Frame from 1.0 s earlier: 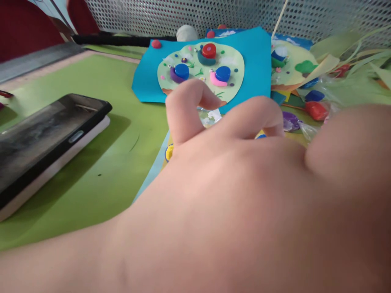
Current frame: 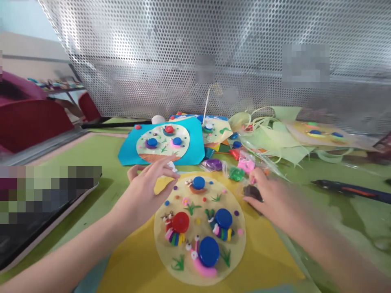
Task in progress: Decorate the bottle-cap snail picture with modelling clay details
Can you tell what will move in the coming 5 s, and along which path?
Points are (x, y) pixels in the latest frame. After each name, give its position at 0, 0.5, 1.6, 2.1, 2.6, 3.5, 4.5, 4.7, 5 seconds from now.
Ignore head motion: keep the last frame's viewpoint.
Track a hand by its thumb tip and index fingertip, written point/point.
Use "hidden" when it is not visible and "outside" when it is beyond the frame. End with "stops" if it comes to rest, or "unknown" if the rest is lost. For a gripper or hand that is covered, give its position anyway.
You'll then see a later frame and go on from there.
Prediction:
pink plastic modelling tool: hidden (245, 207) (245, 229) (246, 226) (247, 223) (253, 204) (256, 205) (252, 203) (244, 203)
black clay in clear plastic bag: hidden (226, 208) (221, 218) (247, 194) (234, 207) (236, 203) (236, 202) (235, 201) (235, 205)
left hand: (174, 179)/(179, 169) (197, 210)/(207, 186) (201, 211)/(173, 161) (191, 198)/(174, 160) (203, 232)/(194, 177) outside/(240, 224) (229, 279)/(238, 220) (227, 275)/(239, 219) (226, 272)/(239, 215)

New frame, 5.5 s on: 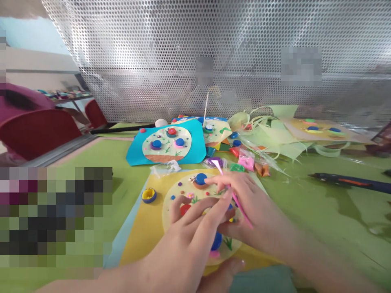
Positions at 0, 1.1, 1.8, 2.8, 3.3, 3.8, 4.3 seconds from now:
pink plastic modelling tool: (234, 196) (230, 194) (243, 190) (255, 192) (245, 214) (249, 208) (250, 205)
left hand: (228, 250)/(232, 199) (227, 245)/(233, 195) (213, 225)/(209, 186) (206, 226)/(201, 184) (215, 232)/(202, 178) (212, 226)/(203, 176) (211, 236)/(199, 174)
right hand: (213, 218)/(214, 189) (210, 224)/(214, 194) (220, 218)/(225, 191) (256, 193)/(233, 193) (213, 243)/(220, 217) (216, 229)/(227, 211) (215, 227)/(226, 205)

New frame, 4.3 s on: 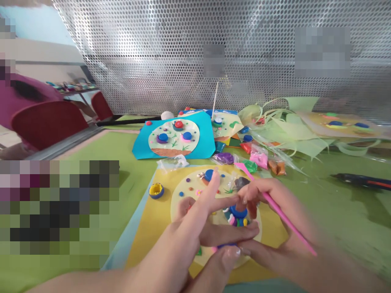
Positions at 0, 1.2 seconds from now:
pink plastic modelling tool: (277, 210) (271, 197)
left hand: (234, 247)/(217, 171) (236, 252)/(228, 181)
right hand: (232, 232)/(246, 208) (233, 228)/(247, 197)

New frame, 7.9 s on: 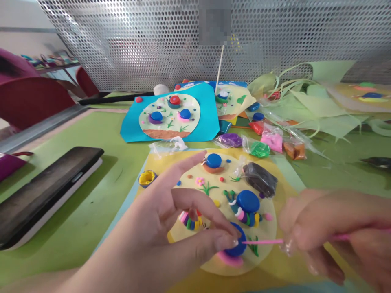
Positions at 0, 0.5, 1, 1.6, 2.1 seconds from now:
pink plastic modelling tool: (315, 239) (321, 240) hidden hidden (305, 225)
left hand: (230, 232)/(203, 155) (238, 246)/(204, 154) (238, 254)/(213, 158) outside/(219, 161) outside/(221, 161)

